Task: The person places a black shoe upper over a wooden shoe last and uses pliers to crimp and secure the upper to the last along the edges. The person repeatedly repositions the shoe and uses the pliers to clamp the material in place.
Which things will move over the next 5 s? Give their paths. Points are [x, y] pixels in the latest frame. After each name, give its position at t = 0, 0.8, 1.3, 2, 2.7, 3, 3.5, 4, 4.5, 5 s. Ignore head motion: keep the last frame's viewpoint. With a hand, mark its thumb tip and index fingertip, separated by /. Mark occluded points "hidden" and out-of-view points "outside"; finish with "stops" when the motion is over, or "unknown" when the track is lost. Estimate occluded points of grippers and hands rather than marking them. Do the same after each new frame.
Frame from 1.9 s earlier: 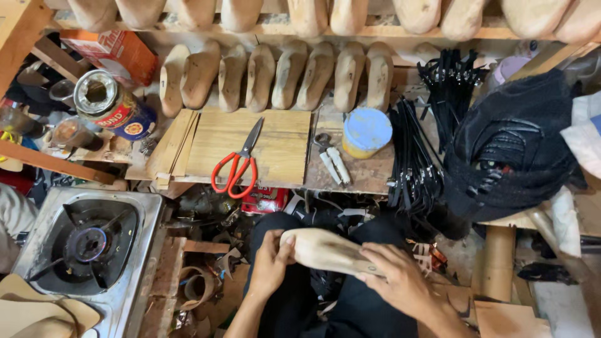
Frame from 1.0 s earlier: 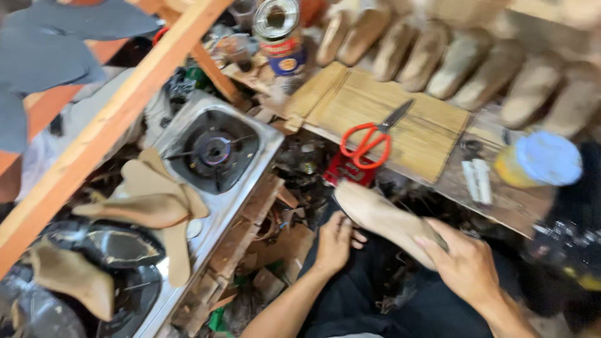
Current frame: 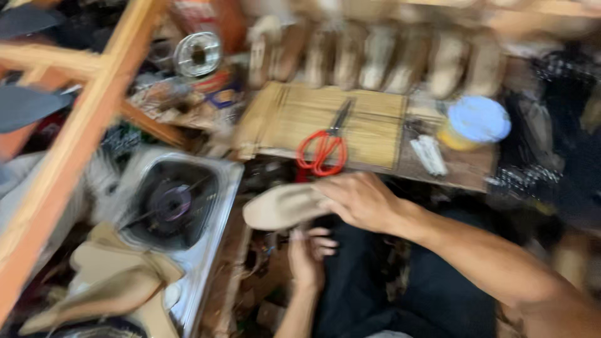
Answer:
wooden shoe last: [293, 205] [431, 251] [476, 252] [537, 264] stops
black mesh shoe upper: outside outside outside outside outside outside outside [588, 139] [565, 121] [552, 170]
left hand: [297, 231]/[312, 216] [363, 236]/[357, 241] [397, 222]/[390, 210] [600, 226]/outside outside [597, 225]/outside outside [570, 169]/[576, 156] [523, 217]/[527, 204] [465, 244]/[475, 235]
right hand: [327, 205]/[317, 187] outside outside outside outside outside outside outside outside outside

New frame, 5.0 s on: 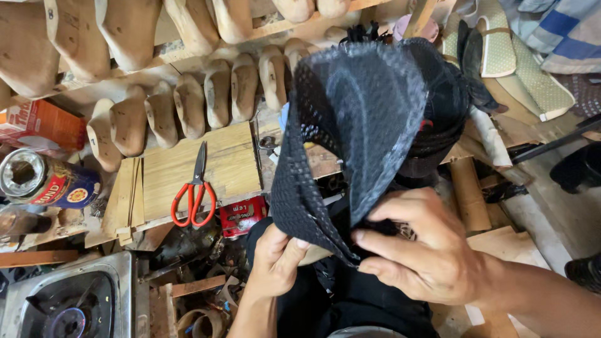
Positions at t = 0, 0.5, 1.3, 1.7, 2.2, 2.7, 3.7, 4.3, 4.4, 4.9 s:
black mesh shoe upper: [343, 146] [322, 224] [154, 241] [194, 250] [281, 224] [310, 249] [310, 243] [316, 243] stops
black mesh shoe upper: [362, 127] [341, 220] [513, 64] [432, 65] [411, 93] stops
left hand: [306, 236]/[313, 224] [306, 248]/[317, 240] [132, 282]/[123, 271] [165, 280]/[156, 248] [287, 240]/[294, 242] [251, 249]/[269, 228] [275, 250]/[279, 246] [277, 248]/[279, 252] [276, 246]/[274, 254] [277, 248]/[272, 259]
right hand: [363, 266]/[363, 236] [370, 248]/[359, 237] [542, 82]/[544, 49] [436, 112]/[431, 102] [325, 248]/[311, 240] [330, 214]/[320, 195] [369, 228]/[357, 202] [378, 249]/[380, 240] [374, 249]/[372, 233] [378, 244]/[378, 223]

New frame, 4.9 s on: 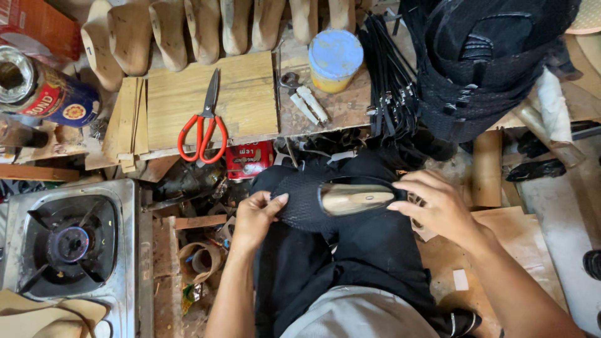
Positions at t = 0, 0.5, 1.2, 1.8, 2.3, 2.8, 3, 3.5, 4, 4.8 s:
wooden shoe last: [340, 200] [340, 203] [339, 202] [331, 203] [340, 203] [343, 196] [343, 193] [352, 198] [364, 199] [357, 210]
black mesh shoe upper: [324, 200] [326, 203] [324, 202] [316, 202] [324, 202] [328, 196] [329, 194] [335, 200] [337, 202] [358, 182]
left hand: [284, 197]/[277, 207] [277, 200]/[271, 209] [273, 200]/[270, 205] [253, 207]/[251, 209] [262, 207]/[260, 207] [268, 203]/[269, 206] [267, 204]/[268, 207] [276, 203]/[279, 206] [289, 207]/[289, 211] [349, 187]/[347, 150]
right hand: [393, 208]/[397, 186] [387, 212]/[396, 195] [392, 208]/[393, 189] [390, 213]/[388, 178] [401, 205]/[400, 178] [416, 191]/[410, 173] [420, 182]/[409, 167] [422, 187]/[409, 176] [357, 237]/[371, 221] [359, 188]/[362, 154]

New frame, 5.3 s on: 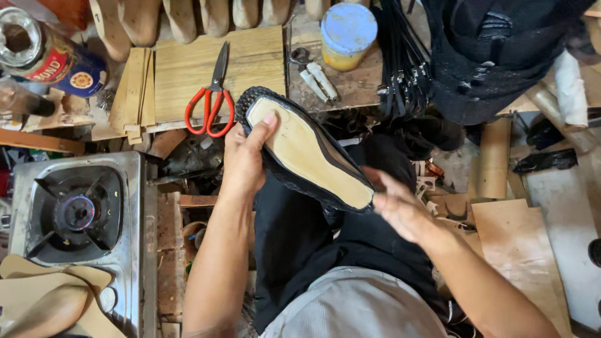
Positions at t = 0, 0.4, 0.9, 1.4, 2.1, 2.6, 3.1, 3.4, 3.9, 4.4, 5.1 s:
wooden shoe last: [310, 155] [313, 170] [319, 210] [326, 214] [327, 211] [330, 208] [334, 212] [339, 213] [342, 215] [340, 215] [330, 218]
black mesh shoe upper: [305, 158] [309, 173] [317, 210] [326, 214] [329, 211] [332, 208] [336, 212] [341, 213] [343, 215] [342, 215] [331, 218]
white-handled pliers: [315, 76] [315, 76] [315, 76] [315, 76] [308, 68] [390, 115] [369, 181] [365, 188] [371, 179] [360, 191] [356, 205]
left hand: [271, 118]/[275, 111] [278, 137]/[283, 131] [304, 180]/[305, 174] [318, 186]/[319, 176] [323, 182]/[322, 164] [328, 178]/[325, 157] [336, 183]/[330, 160] [343, 185]/[336, 159] [350, 185]/[341, 159] [337, 190]/[340, 155] [323, 174]/[329, 166]
right hand: [378, 199]/[358, 165] [360, 210]/[353, 196] [348, 240]/[348, 225] [336, 217]/[337, 200] [308, 88]/[317, 74] [390, 126]/[387, 105] [367, 197]/[352, 189] [361, 189]/[357, 196] [366, 183]/[380, 192] [358, 197]/[369, 204] [349, 204]/[354, 215]

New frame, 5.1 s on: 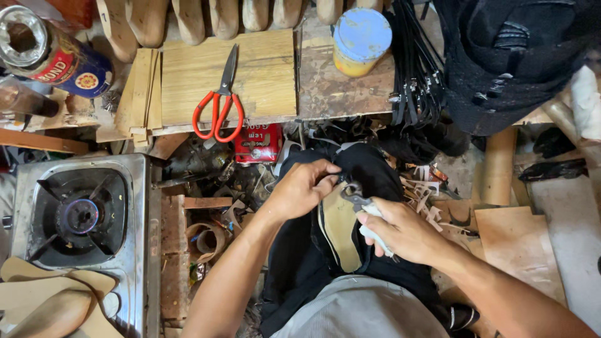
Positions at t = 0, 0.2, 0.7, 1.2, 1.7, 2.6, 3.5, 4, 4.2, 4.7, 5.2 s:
wooden shoe last: [339, 226] [341, 226] [342, 227] [344, 224] [342, 227] [371, 143] [359, 227] [367, 248] [367, 250] [362, 255] [365, 264]
black mesh shoe upper: [340, 226] [341, 226] [342, 225] [344, 222] [342, 225] [354, 145] [359, 208] [368, 224] [368, 226] [364, 232] [365, 240]
white-handled pliers: [368, 216] [366, 203] [357, 200] [393, 211] [372, 219] [424, 291] stops
left hand: [332, 181]/[338, 173] [333, 185]/[341, 171] [338, 200]/[342, 169] [337, 200]/[341, 171] [328, 202]/[336, 168] [307, 130]/[316, 115] [335, 208]/[339, 184] [338, 218]/[341, 201] [339, 214]/[330, 213] [329, 213]/[324, 217] [328, 222]/[368, 215]
right hand: [360, 214]/[364, 224] [362, 208]/[367, 218] [357, 205]/[369, 207] [373, 210]/[371, 214] [370, 226]/[376, 222] [392, 195]/[402, 166] [396, 202]/[389, 186] [400, 208]/[404, 207] [403, 212]/[410, 212] [400, 214]/[399, 214] [402, 225]/[391, 224]

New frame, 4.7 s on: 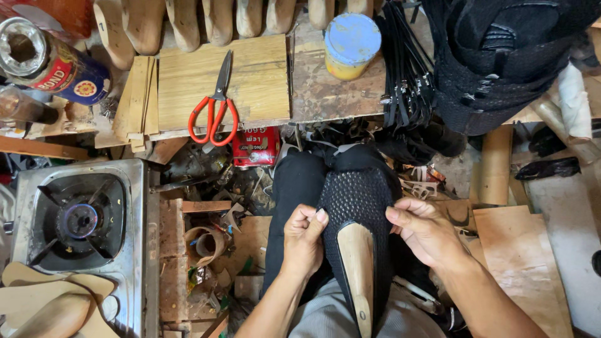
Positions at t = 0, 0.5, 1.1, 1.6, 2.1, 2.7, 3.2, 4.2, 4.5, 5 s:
wooden shoe last: [357, 255] [359, 264] [350, 179] [345, 177] [342, 177] [344, 177] [346, 182] [339, 191] [342, 186] [342, 183]
black mesh shoe upper: [358, 232] [359, 240] [353, 179] [345, 177] [342, 177] [344, 177] [346, 182] [339, 191] [342, 186] [342, 183]
white-handled pliers: [418, 292] [418, 292] [418, 292] [401, 276] [406, 271] [460, 172] [406, 186] [398, 184] [425, 178] [425, 182]
left hand: [324, 214]/[319, 218] [322, 223]/[362, 215] [356, 195]/[342, 168] [375, 200]/[363, 167] [374, 196]/[359, 163] [370, 198]/[361, 166] [374, 197]/[365, 170] [372, 202]/[367, 176] [371, 202]/[363, 174] [371, 203]/[360, 176]
right hand: [393, 214]/[393, 214] [394, 224]/[384, 223] [388, 253]/[394, 248] [404, 291]/[392, 265] [411, 278]/[393, 258] [428, 201]/[419, 150] [394, 193]/[387, 196] [390, 191]/[399, 192] [409, 169]/[398, 176] [400, 176]/[395, 192]

